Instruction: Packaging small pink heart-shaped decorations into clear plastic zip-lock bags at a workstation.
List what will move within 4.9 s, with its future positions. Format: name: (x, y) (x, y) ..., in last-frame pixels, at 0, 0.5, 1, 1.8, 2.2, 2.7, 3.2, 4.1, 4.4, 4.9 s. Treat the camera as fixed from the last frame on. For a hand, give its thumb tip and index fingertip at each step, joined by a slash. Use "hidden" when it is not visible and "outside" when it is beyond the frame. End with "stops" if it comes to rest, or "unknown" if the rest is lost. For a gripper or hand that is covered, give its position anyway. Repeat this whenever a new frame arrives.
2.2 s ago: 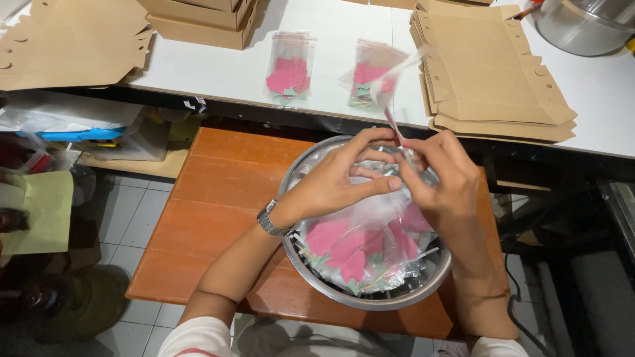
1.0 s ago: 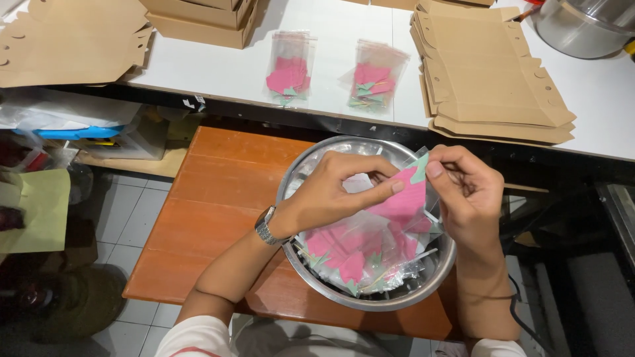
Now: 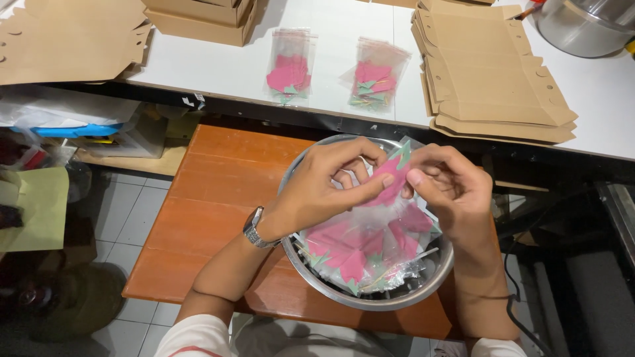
clear bag with pink flower decoration: (387, 188) (402, 128) (364, 97) (380, 73) (383, 84) (385, 88) (372, 74) stops
clear bag with pink flower decoration: hidden hidden hidden hidden hidden hidden (343, 208) (345, 199) (365, 164) (404, 108)
left hand: (382, 179)/(382, 168) (371, 133)/(390, 149) (348, 109)/(346, 98) (402, 34)/(361, 66) (415, 79)/(386, 55) (394, 101)/(389, 37) (388, 174)/(358, 170) (348, 189)/(351, 188) (357, 165)/(383, 118) (346, 135)/(328, 118)
right hand: (409, 177)/(409, 166) (407, 173)/(404, 175) (410, 186)/(408, 168) (410, 189)/(408, 182) (405, 189)/(402, 178) (406, 186)/(403, 177) (425, 186)/(418, 175) (404, 179)/(403, 175) (390, 193)/(387, 170) (413, 149)/(419, 146)

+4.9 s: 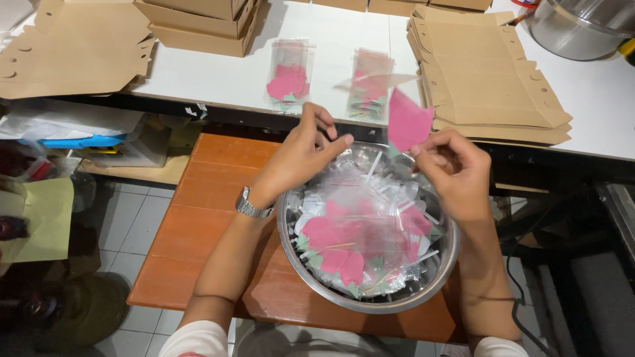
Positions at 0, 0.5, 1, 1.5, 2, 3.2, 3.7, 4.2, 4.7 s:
clear bag with pink flower decoration: (402, 112) (366, 123) (357, 125) (358, 124) (422, 121) (393, 106) (370, 108) (366, 116) (353, 139)
left hand: (346, 139)/(329, 123) (373, 149)/(375, 144) (375, 153)/(378, 144) (381, 155)/(382, 147) (394, 167)/(380, 142) (348, 122)/(330, 114) (368, 138)/(376, 126) (363, 146)/(362, 147) (331, 106)/(341, 102)
right hand: (412, 152)/(418, 149) (379, 175)/(385, 167) (393, 173)/(397, 174) (402, 170)/(399, 179) (425, 153)/(417, 157) (421, 146)/(426, 152) (393, 166)/(414, 131) (392, 175)/(390, 170) (395, 182)/(392, 184)

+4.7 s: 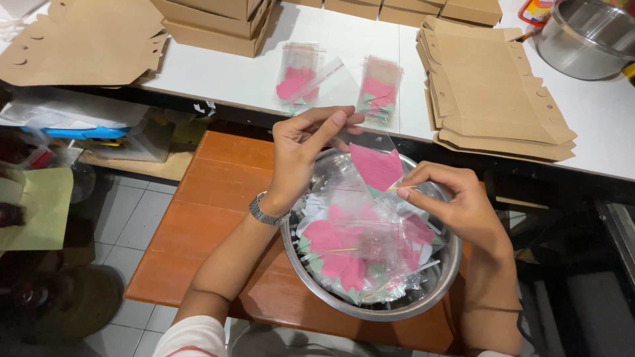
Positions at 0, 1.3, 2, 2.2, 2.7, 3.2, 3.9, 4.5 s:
clear bag with pink flower decoration: (363, 147) (346, 118) (383, 89) stops
clear bag with pink flower decoration: hidden hidden hidden (355, 249) (350, 253) (390, 209) (401, 163) (382, 148)
left hand: (343, 113)/(353, 110) (364, 127)/(364, 116) (373, 77)/(374, 32) (383, 60)/(379, 44) (348, 254)/(344, 235) (375, 199)/(386, 179) (393, 179)/(394, 168) (365, 113)/(377, 117)
right hand: (401, 192)/(398, 193) (387, 182)/(382, 182) (427, 175)/(428, 184) (444, 168)/(445, 177) (423, 174)/(420, 182) (406, 196)/(403, 170) (404, 187)/(405, 179) (409, 185)/(409, 182)

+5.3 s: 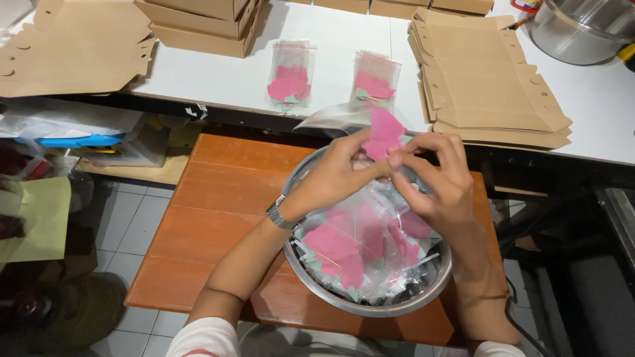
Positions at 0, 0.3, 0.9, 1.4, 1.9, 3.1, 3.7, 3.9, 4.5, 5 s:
clear bag with pink flower decoration: (375, 129) (373, 128) (357, 135) (321, 111) (288, 78) stops
clear bag with pink flower decoration: hidden hidden hidden hidden (334, 235) (376, 175) (380, 170) (380, 168) (394, 156) (392, 136)
left hand: (394, 168)/(395, 153) (393, 150)/(398, 140) (343, 105)/(356, 87) (317, 79)/(296, 38) (277, 42)/(260, 4) (377, 147)/(382, 143) (392, 170)/(396, 162) (390, 173)/(391, 161) (386, 187)/(387, 166) (382, 167)/(374, 138)
right hand: (392, 157)/(394, 158) (404, 162)/(404, 157) (389, 182)/(387, 187) (381, 190)/(386, 196) (387, 190)/(394, 197) (405, 168)/(408, 178) (397, 178)/(394, 184) (395, 179)/(394, 178) (414, 168)/(409, 172) (394, 185)/(396, 171)

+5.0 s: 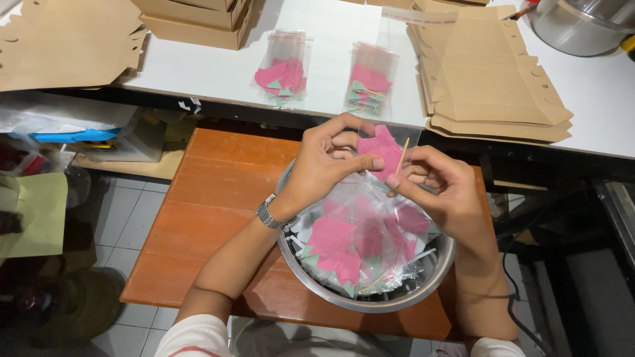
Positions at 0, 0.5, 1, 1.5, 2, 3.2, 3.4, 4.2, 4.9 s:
clear bag with pink flower decoration: (391, 131) (382, 107) (383, 118) (379, 108) (377, 69) (375, 77) stops
clear bag with pink flower decoration: hidden hidden hidden hidden (339, 228) (360, 180) (389, 152) (402, 124) (393, 118)
left hand: (381, 163)/(373, 133) (393, 155)/(386, 129) (381, 156)/(377, 147) (376, 140)/(368, 137) (365, 69)/(361, 43) (375, 158)/(363, 160) (385, 132)/(376, 141) (383, 139)/(387, 122) (382, 140)/(383, 123)
right hand: (393, 181)/(395, 167) (383, 160)/(390, 156) (397, 164)/(403, 146) (420, 149)/(410, 149) (448, 140)/(436, 143) (438, 142)/(428, 158) (387, 193)/(386, 174) (394, 154)/(402, 142) (391, 170)/(394, 169)

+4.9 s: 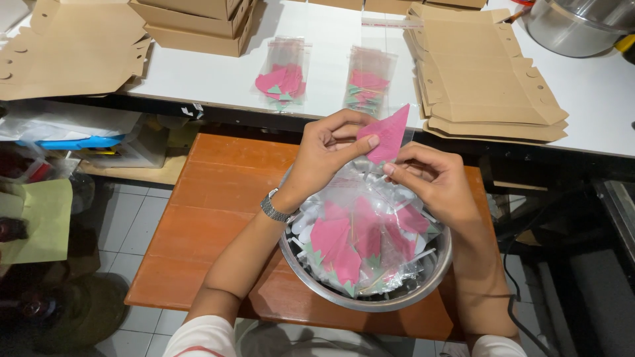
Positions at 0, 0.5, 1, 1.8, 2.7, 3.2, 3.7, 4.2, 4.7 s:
clear bag with pink flower decoration: (385, 119) (357, 159) (377, 127) (312, 89) (280, 75) stops
clear bag with pink flower decoration: hidden hidden hidden (341, 253) (345, 246) (351, 192) (371, 163) (381, 158) (358, 152)
left hand: (376, 141)/(376, 124) (370, 135)/(373, 123) (392, 165)/(379, 120) (296, 76)/(293, 51) (358, 238)/(346, 221) (351, 186)/(355, 186) (366, 162)/(369, 138) (383, 197)/(388, 150) (368, 153)/(381, 143)
right hand: (386, 170)/(389, 169) (375, 197)/(373, 197) (393, 153)/(393, 141) (400, 153)/(402, 134) (411, 151)/(406, 143) (418, 146)/(413, 155) (390, 179)/(390, 172) (412, 156)/(407, 152) (395, 177)/(395, 177)

